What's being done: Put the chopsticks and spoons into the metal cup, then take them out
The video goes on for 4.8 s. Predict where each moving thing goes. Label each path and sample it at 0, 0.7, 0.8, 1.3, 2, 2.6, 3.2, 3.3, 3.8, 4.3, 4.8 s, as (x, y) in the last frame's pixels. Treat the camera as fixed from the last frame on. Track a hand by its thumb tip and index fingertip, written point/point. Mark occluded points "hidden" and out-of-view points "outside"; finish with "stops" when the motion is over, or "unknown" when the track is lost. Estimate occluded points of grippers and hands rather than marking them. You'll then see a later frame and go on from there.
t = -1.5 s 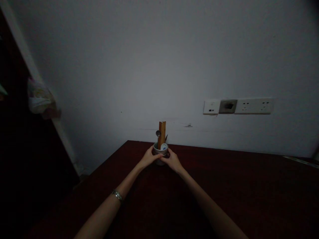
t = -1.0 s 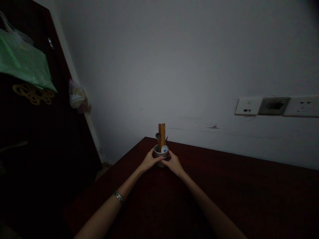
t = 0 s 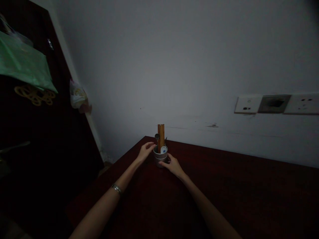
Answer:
long-handled metal spoon: (158, 141) (159, 142) (158, 141) (138, 122) (144, 173) (144, 175) stops
left hand: (156, 145)/(155, 143) (159, 141)/(158, 142) (159, 139)/(158, 140) (138, 118)/(137, 119) (149, 165)/(146, 166) (149, 168)/(145, 169) (150, 149)/(150, 151) (152, 148)/(153, 149) (156, 148)/(157, 149) stops
right hand: (161, 163)/(162, 154) (161, 163)/(163, 154) (161, 163)/(163, 154) (161, 163)/(163, 154) (161, 163)/(163, 155) (161, 163)/(163, 155) (161, 164)/(164, 152) (162, 165)/(164, 151) (166, 142)/(165, 143) (164, 144)/(164, 144) (162, 143)/(163, 143)

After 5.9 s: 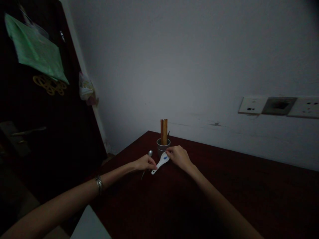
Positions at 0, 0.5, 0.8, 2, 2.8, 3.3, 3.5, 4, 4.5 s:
white ceramic soup spoon: (161, 162) (166, 173) stops
short metal spoon: (168, 135) (168, 135) (168, 135) (168, 135) (170, 134) (173, 122) (175, 118) (169, 127) (172, 124)
left hand: (157, 168)/(157, 170) (163, 179)/(158, 180) (162, 179)/(159, 178) (168, 134)/(165, 136) (169, 135)/(167, 135) (171, 117)/(168, 120) (170, 111)/(167, 117) (164, 120)/(163, 126) (165, 119)/(165, 122)
right hand: (167, 151)/(167, 153) (172, 163)/(171, 166) (172, 163)/(172, 165) (180, 159)/(177, 164) (180, 160)/(177, 165) (180, 157)/(177, 161) (185, 146)/(181, 145) (171, 138)/(170, 137) (176, 133)/(174, 131)

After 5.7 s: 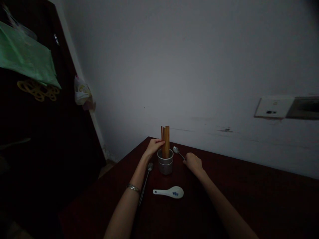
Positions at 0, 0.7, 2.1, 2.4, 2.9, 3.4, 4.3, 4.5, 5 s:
reddish-brown chopstick: (163, 141) (164, 142) (145, 159) (144, 165) (143, 175) stops
reddish-brown chopstick: (162, 141) (163, 142) (142, 161) (143, 161) (129, 177) (124, 207) (127, 212) stops
left hand: (166, 142)/(166, 143) (166, 143)/(167, 144) (148, 159)/(147, 158) (148, 158)/(147, 158) (135, 166)/(132, 171) (131, 186)/(126, 195) (157, 146)/(157, 144) (162, 146)/(163, 142) (165, 149)/(169, 147)
right hand: (185, 161)/(186, 159) (168, 153)/(168, 145) (164, 163)/(164, 150) (164, 163)/(164, 149) (164, 163)/(164, 150) (164, 163)/(164, 150) (170, 147)/(168, 146) (169, 147)/(167, 146) (167, 147)/(167, 147)

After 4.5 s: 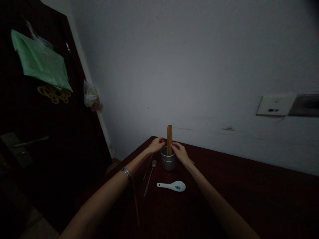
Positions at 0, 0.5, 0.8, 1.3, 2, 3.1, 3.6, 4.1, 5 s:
light bamboo chopstick: hidden hidden (172, 137) (195, 118) (193, 184) (182, 197) (170, 225) (173, 238) (174, 237)
light bamboo chopstick: hidden hidden (173, 137) (197, 118) (195, 184) (200, 196) (199, 175) (197, 174) (197, 175)
left hand: (165, 143)/(166, 140) (167, 147)/(172, 145) (168, 147)/(172, 144) (165, 143)/(167, 138) (195, 163)/(194, 166) (187, 167)/(186, 171) (193, 232)/(191, 224) outside/(196, 226) (172, 141)/(170, 142)
right hand: (171, 145)/(170, 144) (170, 145)/(170, 145) (171, 140)/(171, 142) (194, 118)/(193, 119) (192, 184)/(192, 184) (193, 186)/(191, 187) (196, 175)/(195, 175) (193, 172)/(192, 170) (187, 166)/(182, 165)

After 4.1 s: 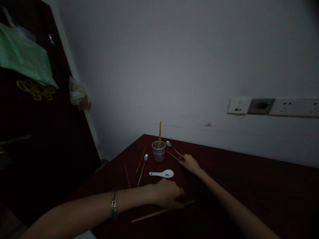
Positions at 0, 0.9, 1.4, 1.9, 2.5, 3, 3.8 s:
light bamboo chopstick: (159, 135) (159, 135) (158, 135) (158, 122) (169, 145) (169, 152) (165, 154)
light bamboo chopstick: (160, 135) (160, 135) (160, 134) (159, 121) (171, 145) (171, 152) (168, 154)
left hand: (184, 208)/(181, 200) (162, 137)/(161, 138) (161, 135)/(161, 136) (160, 116)/(160, 117) (172, 134)/(172, 136) (171, 139)/(173, 142) (167, 147)/(169, 147)
right hand: (180, 161)/(179, 161) (175, 156)/(171, 156) (175, 157)/(171, 157) (176, 143)/(172, 142) (169, 146)/(166, 148) (169, 154)/(167, 157) (165, 156)/(163, 159)

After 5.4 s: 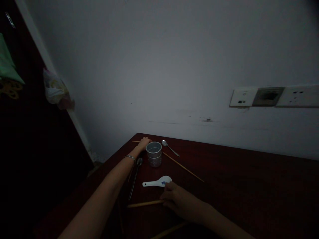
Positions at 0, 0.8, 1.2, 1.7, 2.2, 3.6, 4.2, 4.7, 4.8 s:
light bamboo chopstick: (183, 167) (186, 168) (185, 168) (177, 163) stops
left hand: (153, 145)/(153, 144) (148, 141)/(150, 133) (132, 130)/(133, 123) (139, 112)/(145, 108) (206, 143)/(214, 145) (234, 195)/(238, 190) (176, 178)/(177, 179) unknown
right hand: (166, 203)/(162, 207) (198, 175)/(191, 173) (195, 179)/(191, 171) (185, 175)/(181, 173) (226, 180)/(219, 174) (278, 207)/(263, 192) (276, 207)/(262, 192) stops

